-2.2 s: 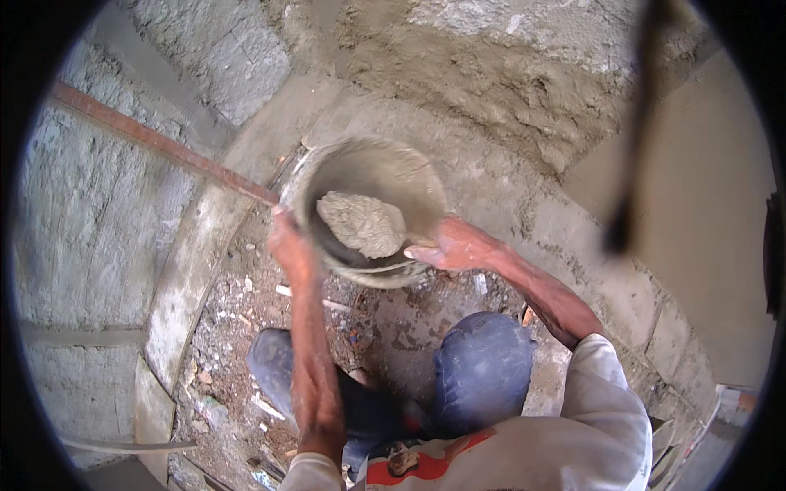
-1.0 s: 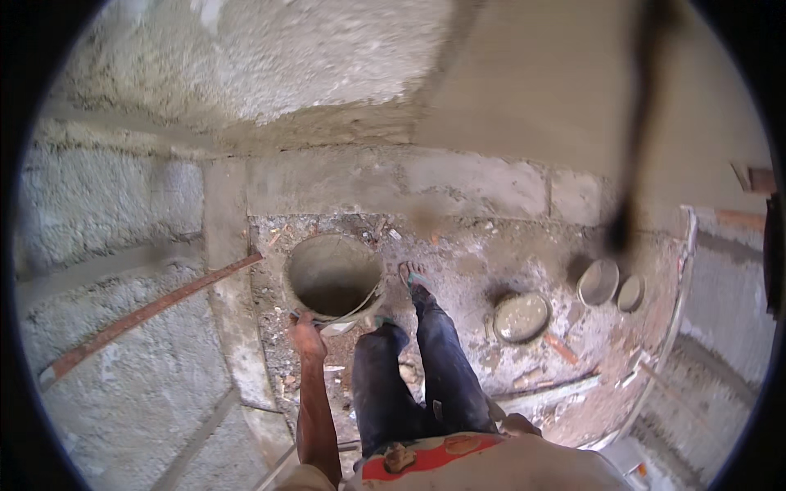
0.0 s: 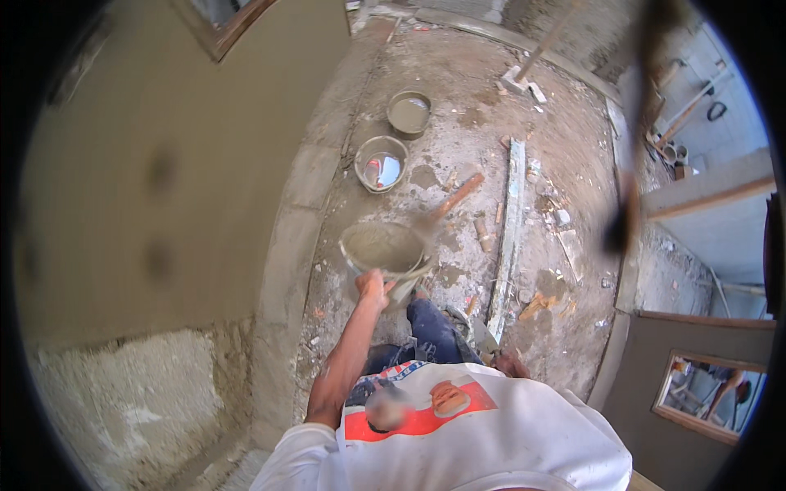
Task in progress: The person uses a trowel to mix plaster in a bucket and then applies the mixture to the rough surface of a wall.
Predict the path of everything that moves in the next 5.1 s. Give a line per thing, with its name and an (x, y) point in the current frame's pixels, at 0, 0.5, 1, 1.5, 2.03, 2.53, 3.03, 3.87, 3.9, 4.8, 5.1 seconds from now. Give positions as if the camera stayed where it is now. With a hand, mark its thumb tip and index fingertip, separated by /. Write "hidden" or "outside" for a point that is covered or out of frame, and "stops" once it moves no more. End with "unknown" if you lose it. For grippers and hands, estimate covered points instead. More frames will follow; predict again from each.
pointed steel trowel with wooden handle: (489, 345) (508, 325) (488, 322) (486, 256) (502, 230) (463, 219) (439, 249) (315, 323) (313, 328) (320, 379) (325, 369)
nearly empty plaster-coated bucket: (384, 254) (500, 121) (489, 125) (489, 125) (489, 125) (489, 125) (489, 125) hidden hidden hidden hidden
bucket full of wet plaster: (394, 254) (394, 254) (394, 254) (394, 254) (394, 254) (384, 269) (351, 334) (332, 384) stops
left hand: (380, 270)/(377, 265) (465, 138)/(451, 133) (323, 396)/(320, 399) (378, 332)/(376, 332) (393, 283)/(397, 291) (377, 262)/(385, 264) (343, 323)/(352, 327) (335, 399)/(337, 398) (337, 402)/(339, 401) (350, 412)/(346, 406) (344, 411)/(342, 406)
right hand: (494, 358)/(493, 360) (501, 337)/(500, 344) (497, 341)/(499, 343) (508, 268)/(504, 266) (519, 239)/(519, 235) (486, 234)/(484, 229) (461, 257)/(466, 250) (324, 314)/(321, 310) (321, 319)/(319, 316) (313, 370)/(310, 371) (322, 367)/(319, 364)

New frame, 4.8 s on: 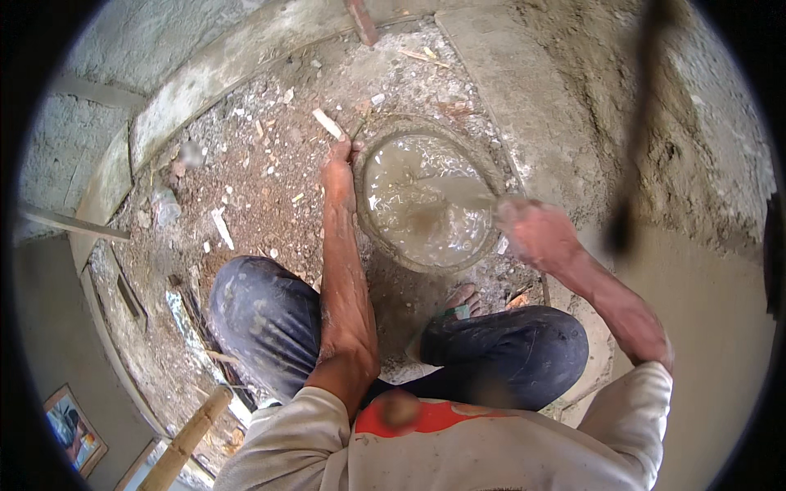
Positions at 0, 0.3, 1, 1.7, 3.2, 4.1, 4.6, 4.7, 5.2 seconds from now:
pointed steel trowel with wooden handle: (474, 196) (471, 224) (441, 211) (644, 189) (430, 206) (746, 256) (489, 207) (480, 230) (431, 238)
left hand: (344, 139)/(361, 148) (357, 132)/(371, 141) (337, 123)/(346, 133) (324, 21)/(312, 16) (307, 139)/(307, 116) (306, 163)/(304, 143) (345, 155)/(350, 165) stops
right hand: (509, 223)/(508, 209) (482, 232)/(489, 224) (460, 233)/(476, 224) (668, 242)/(653, 227) (447, 230)/(456, 217) (735, 279)/(724, 280) (515, 249)/(520, 238) (495, 251)/(500, 241) (449, 258)/(460, 251)

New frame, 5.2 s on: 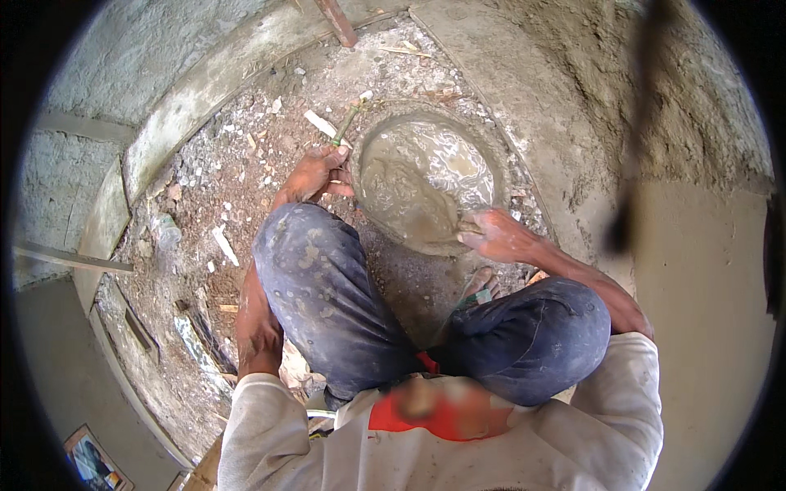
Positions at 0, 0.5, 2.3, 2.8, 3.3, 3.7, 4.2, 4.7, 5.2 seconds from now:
pointed steel trowel with wooden handle: (442, 221) (452, 222) (451, 210) (436, 206) (469, 91) (712, 124) (512, 171) (457, 201) (433, 151)
left hand: (346, 148)/(352, 158) (322, 136)/(335, 150) (375, 158)/(375, 168) (356, 164)/(357, 173) (277, 174)/(286, 177) (273, 184)/(283, 184) (355, 159)/(359, 163) (385, 159)/(387, 160) (338, 171)/(346, 171)
right hand: (463, 239)/(473, 231) (477, 242)/(485, 231) (464, 230)/(468, 215) (469, 236)/(476, 222) (518, 128)/(514, 131) (709, 147)/(697, 148) (539, 215)/(540, 197) (467, 222)/(472, 213) (474, 179)/(478, 164)

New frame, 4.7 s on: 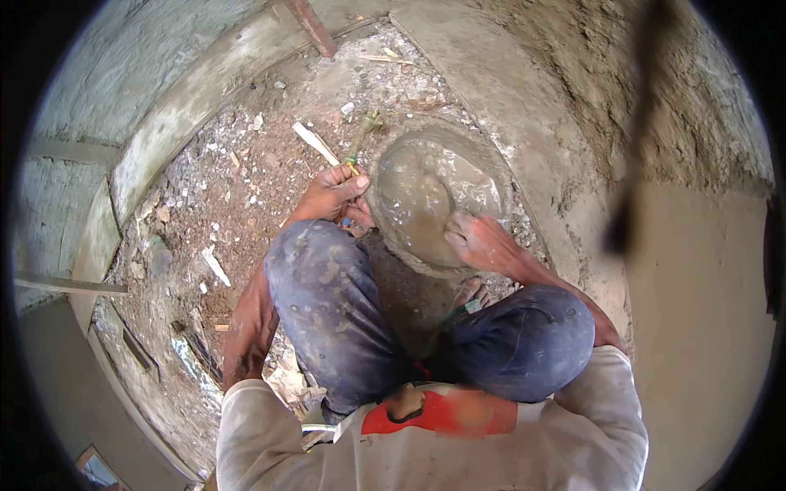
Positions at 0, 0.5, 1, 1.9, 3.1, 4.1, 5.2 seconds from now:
pointed steel trowel with wooden handle: (440, 216) (412, 171) outside (446, 229) (700, 197) (432, 220) (737, 216)
left hand: (364, 179)/(367, 179) (318, 191)/(327, 190) (294, 215)/(303, 217) (364, 195)/(363, 199) (327, 194)/(332, 187) (362, 200)/(358, 179) (253, 432)/(252, 429)
right hand: (451, 237)/(456, 227) (454, 200)/(459, 182) (632, 2)/(625, 9) (458, 249)/(463, 237) (699, 209)/(690, 221) (454, 237)/(457, 219) (756, 265)/(744, 249)

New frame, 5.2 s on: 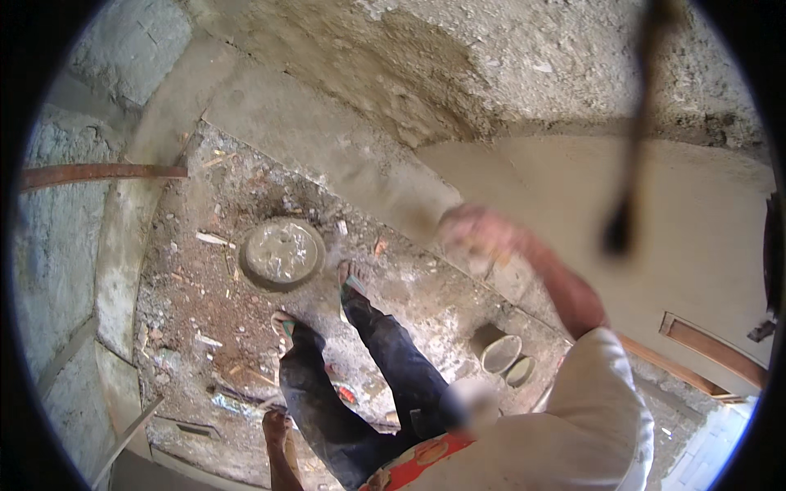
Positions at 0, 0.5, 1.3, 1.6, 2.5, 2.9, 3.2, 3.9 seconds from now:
pointed steel trowel with wooden handle: (424, 218) (439, 259) (321, 251) (309, 246) (297, 258) (280, 271) (298, 251) (298, 226)
left hand: (285, 410)/(284, 409) (329, 390)/(313, 385) (354, 396)/(329, 401) (353, 395)/(326, 398) (357, 392)/(329, 395) stops
right hand: (452, 241)/(443, 231) (449, 282)/(451, 277) (330, 268)/(331, 253) (320, 262)/(319, 250) (307, 272)/(307, 263) (286, 266)/(286, 271) (308, 256)/(307, 262) (328, 241)/(320, 234)

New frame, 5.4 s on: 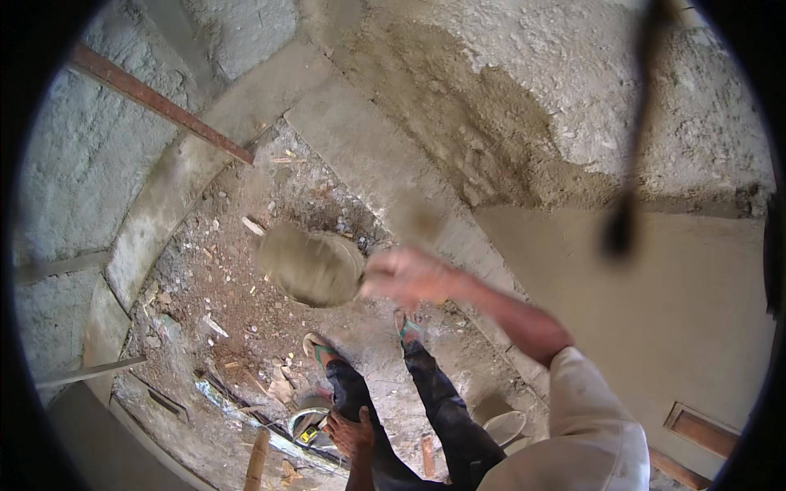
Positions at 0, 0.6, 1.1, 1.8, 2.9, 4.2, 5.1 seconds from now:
pointed steel trowel with wooden handle: (324, 269) (423, 273) (348, 266) (324, 274) (511, 267) (317, 274) (640, 245)
left hand: (366, 410)/(334, 411) (367, 412)/(333, 411) (362, 423)/(330, 418) (363, 420)/(331, 418) (365, 408)/(330, 408) (348, 418)/(319, 417) (361, 404)/(329, 403)
right hand: (368, 289)/(374, 291) (441, 300)/(443, 298) (355, 289)/(357, 281) (336, 290)/(342, 282) (514, 301)/(512, 299) (329, 293)/(335, 287) (638, 269)/(630, 272)

